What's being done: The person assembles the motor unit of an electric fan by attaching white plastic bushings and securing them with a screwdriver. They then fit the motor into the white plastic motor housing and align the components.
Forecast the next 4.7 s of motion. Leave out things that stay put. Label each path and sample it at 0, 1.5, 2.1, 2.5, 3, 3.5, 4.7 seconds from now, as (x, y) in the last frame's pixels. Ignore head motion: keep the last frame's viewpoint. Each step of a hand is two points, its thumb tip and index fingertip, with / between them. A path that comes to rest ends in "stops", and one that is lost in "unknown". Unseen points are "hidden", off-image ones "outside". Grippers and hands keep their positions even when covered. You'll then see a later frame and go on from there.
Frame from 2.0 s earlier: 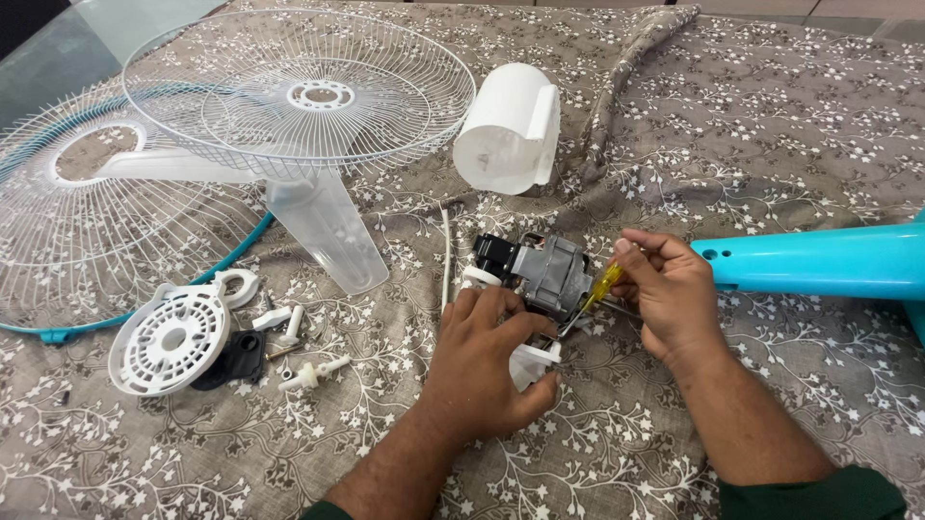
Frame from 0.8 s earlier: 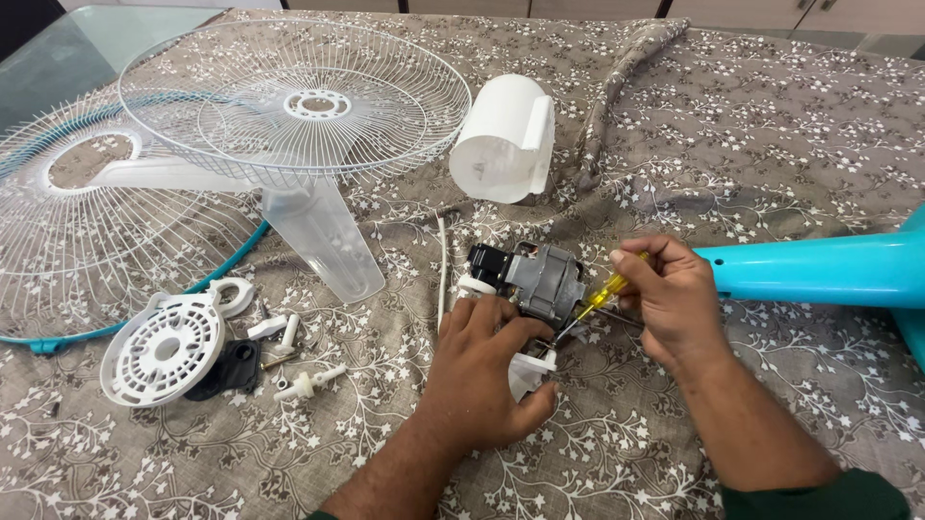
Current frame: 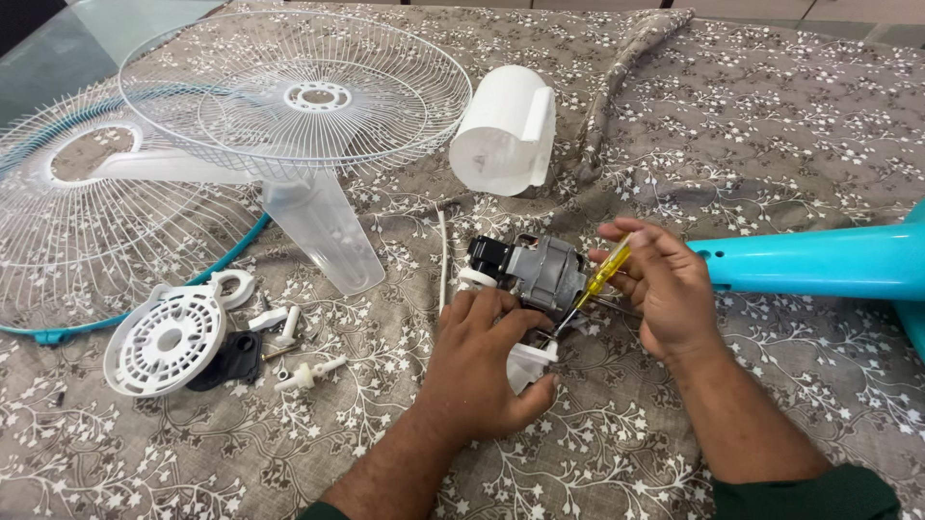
right hand: (636, 240)/(620, 230) (627, 251)/(626, 235) (623, 257)/(622, 235) (624, 251)/(621, 232) (616, 249)/(618, 232) (609, 250)/(618, 233) (623, 251)/(613, 236)

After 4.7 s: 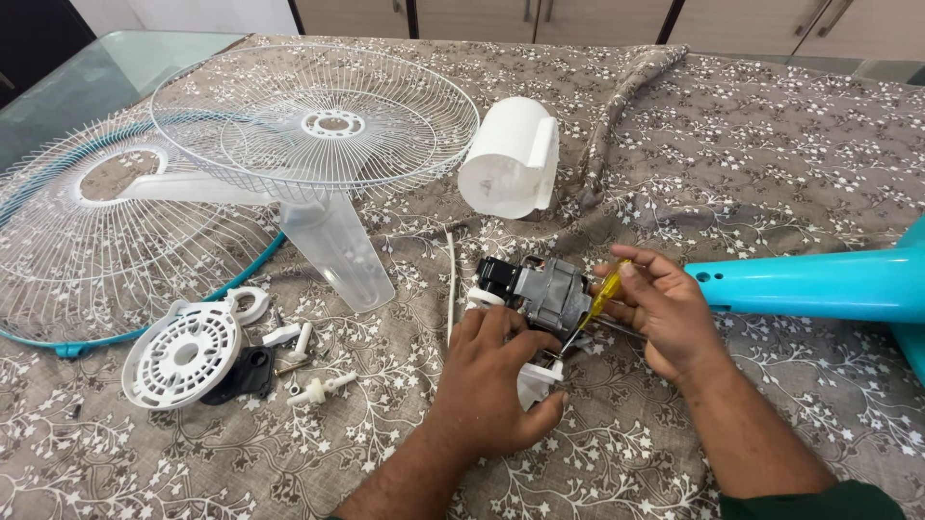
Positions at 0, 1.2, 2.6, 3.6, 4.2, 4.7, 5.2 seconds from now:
yellow-handled screwdriver: (601, 296) (609, 303) (474, 343) (298, 333) stops
grey fan motor with white bracket and cord: (551, 295) (555, 289) outside outside (538, 441) (586, 374) (639, 380)
left hand: (557, 400)/(549, 349) (556, 402)/(550, 353) (443, 397)/(447, 348) (300, 353)/(279, 324) (484, 349)/(450, 304) (495, 291)/(505, 310) (523, 288)/(522, 289)
right hand: (627, 270)/(617, 256) (630, 271)/(629, 247) (482, 334)/(484, 309) (418, 443)/(410, 404) (570, 364)/(575, 312) (638, 308)/(636, 289) (639, 311)/(625, 293)

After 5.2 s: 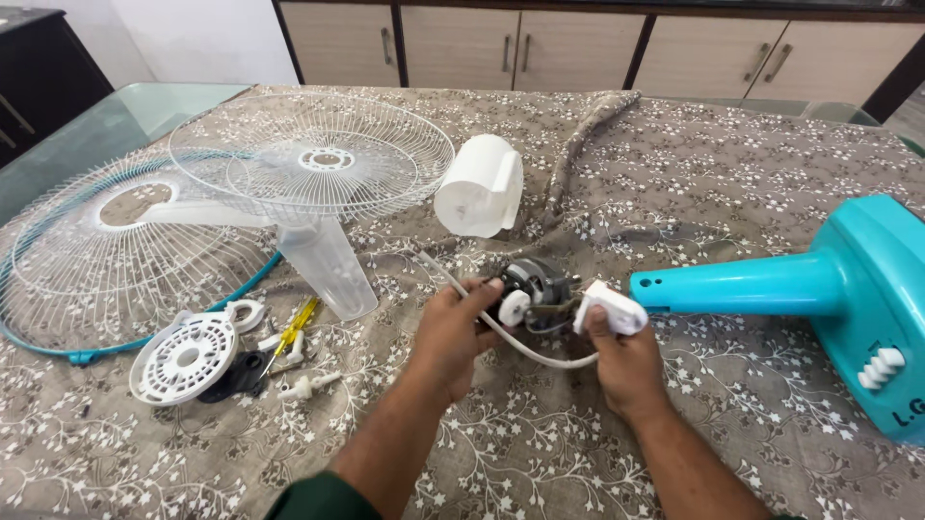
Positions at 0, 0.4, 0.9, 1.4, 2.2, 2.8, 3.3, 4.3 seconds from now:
grey fan motor with white bracket and cord: (536, 295) (588, 277) (539, 302) (488, 298) (467, 303) (466, 304) (464, 296) (463, 307)
left hand: (493, 285)/(494, 289) (588, 323)/(562, 242) (517, 295)/(487, 260) (489, 322)/(468, 280) (488, 333)/(463, 289) (492, 334)/(452, 285) (506, 368)/(461, 304) (514, 385)/(460, 269)
right hand: (594, 305)/(585, 293) (659, 294)/(613, 291) (614, 295)/(566, 316) (593, 319)/(607, 298) (548, 349)/(557, 324) (553, 350)/(580, 321) (545, 378)/(567, 307) (547, 391)/(568, 306)

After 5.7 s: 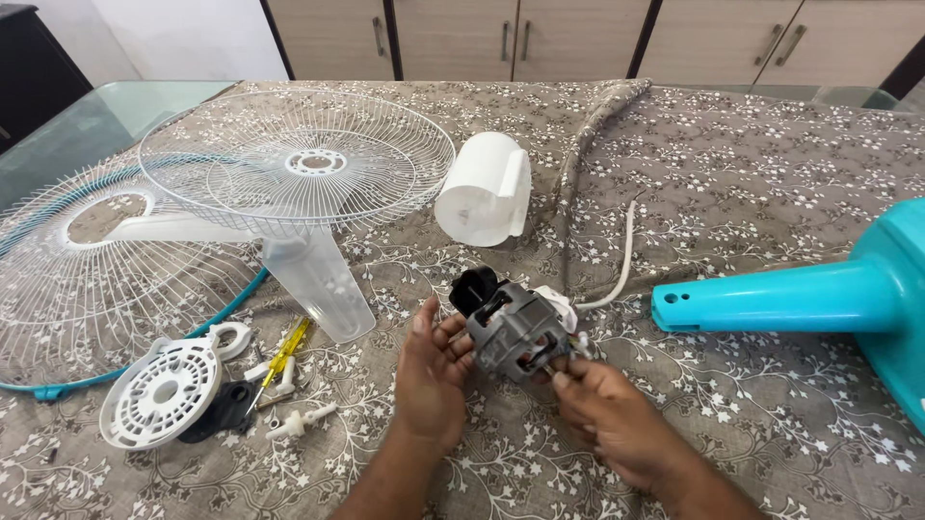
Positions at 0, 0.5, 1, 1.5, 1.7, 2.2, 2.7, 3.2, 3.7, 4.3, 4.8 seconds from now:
grey fan motor with white bracket and cord: (519, 335) (542, 332) (555, 322) (511, 355) (517, 380) (549, 425) (555, 371) (531, 350) (577, 376) (622, 440) (604, 362)
left hand: (415, 315)/(436, 295) (475, 345)/(467, 291) (514, 346)/(527, 328) (514, 381)/(513, 340) (504, 423)/(521, 331) (523, 488)/(497, 285) (544, 411)/(533, 343) (517, 374)/(502, 307) (546, 408)/(522, 325) (540, 461)/(515, 454) (525, 398)/(536, 367)
right hand: (560, 380)/(539, 379) (609, 363)/(578, 382) (605, 367)/(575, 381) (559, 397)/(548, 413) (575, 423)/(550, 396) (564, 488)/(570, 368) (542, 408)/(573, 358) (541, 415)/(576, 313) (588, 395)/(634, 352) (602, 409)/(682, 386) (600, 380)/(638, 339)

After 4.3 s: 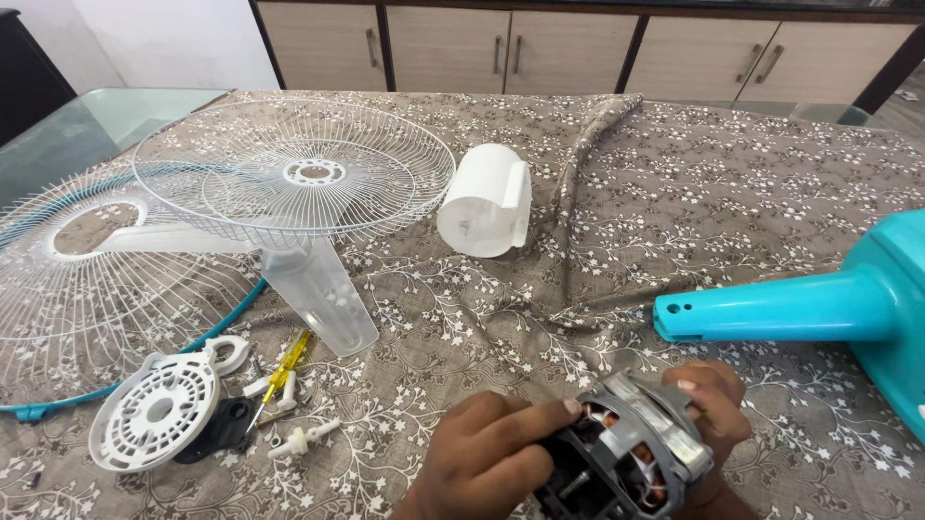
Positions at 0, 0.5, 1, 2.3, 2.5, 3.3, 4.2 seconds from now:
grey fan motor with white bracket and cord: (630, 451) (605, 372) (560, 362) (540, 372) stops
white plastic gear shaft: (299, 441) (299, 441) (299, 441) (374, 435) (468, 462) (449, 461) (414, 456)
black plastic gearbox cover: (233, 425) (233, 425) (233, 425) (233, 425) (233, 425) (233, 425) (239, 454)
left hand: (551, 473)/(526, 467) (528, 409)/(538, 378) (528, 394)/(526, 377) (388, 456)/(374, 404) (471, 454)/(468, 431) (314, 449)/(294, 430) (233, 488)/(220, 483)
right hand: (607, 420)/(686, 395) (601, 389)/(638, 349) (599, 405)/(609, 368) (488, 501)/(472, 468) outside/(469, 441) (458, 501)/(454, 464) (425, 493)/(423, 455)

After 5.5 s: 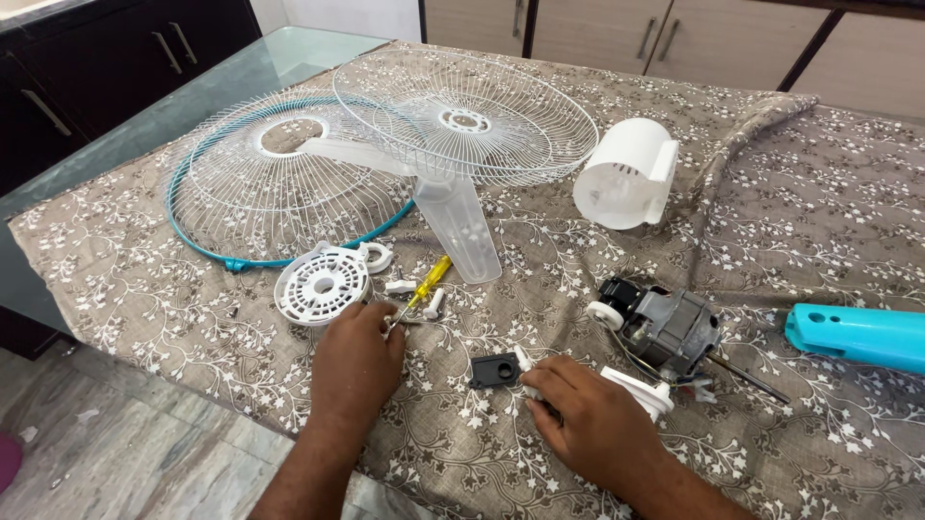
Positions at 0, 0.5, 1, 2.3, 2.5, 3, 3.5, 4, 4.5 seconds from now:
white plastic gear shaft: (528, 374) (526, 370) (525, 370) (532, 381) (532, 381) (532, 381) (532, 381) (531, 379) (587, 378)
black plastic gearbox cover: (494, 371) (494, 371) (494, 371) (494, 371) (494, 371) (494, 371) (506, 354) (517, 370) (544, 371)
left hand: (399, 330)/(394, 311) (431, 324)/(432, 299) (440, 318)/(440, 311) (412, 354)/(402, 337) (361, 353)/(343, 327) (375, 345)/(345, 316) (505, 368)/(504, 347) (549, 397)/(508, 364) (589, 395)/(558, 377)
right hand: (529, 410)/(530, 381) (528, 410)/(530, 383) (526, 410)/(527, 382) (600, 367)/(584, 383) (547, 376)/(542, 383) (550, 383)/(545, 381) (693, 371)/(681, 373) (699, 403)/(685, 407) (706, 390)/(672, 384)

